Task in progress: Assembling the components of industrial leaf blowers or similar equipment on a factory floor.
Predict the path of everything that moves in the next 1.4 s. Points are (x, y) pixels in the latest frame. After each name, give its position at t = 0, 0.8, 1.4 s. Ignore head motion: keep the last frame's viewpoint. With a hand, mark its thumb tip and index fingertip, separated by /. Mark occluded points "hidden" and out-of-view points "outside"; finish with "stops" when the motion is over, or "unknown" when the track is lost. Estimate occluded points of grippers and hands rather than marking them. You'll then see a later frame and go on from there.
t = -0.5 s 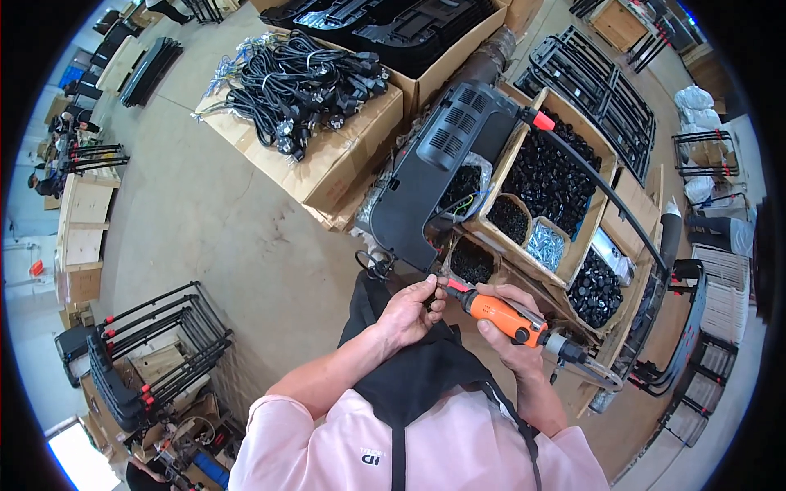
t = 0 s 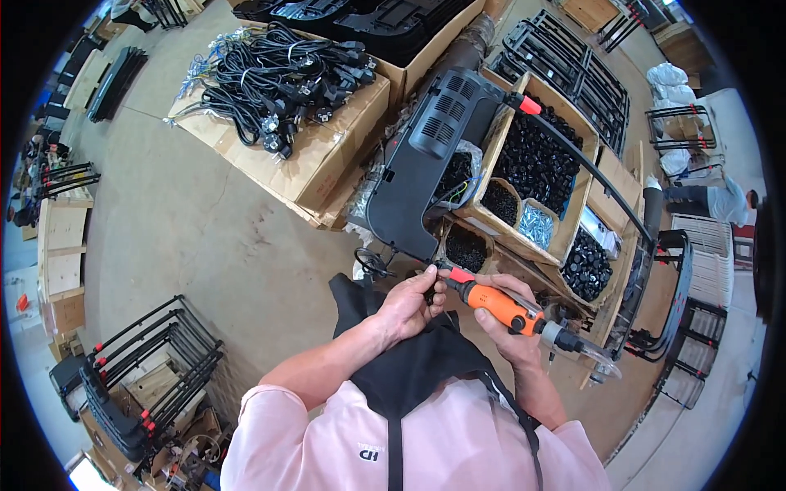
orange pneumatic screwdriver: (501, 307) (459, 289) (472, 298)
left hand: (431, 266)/(447, 276) (419, 272)/(430, 281) (403, 251)/(416, 264)
right hand: (478, 314)/(493, 279) (437, 289)/(446, 264) (443, 303)/(460, 265)

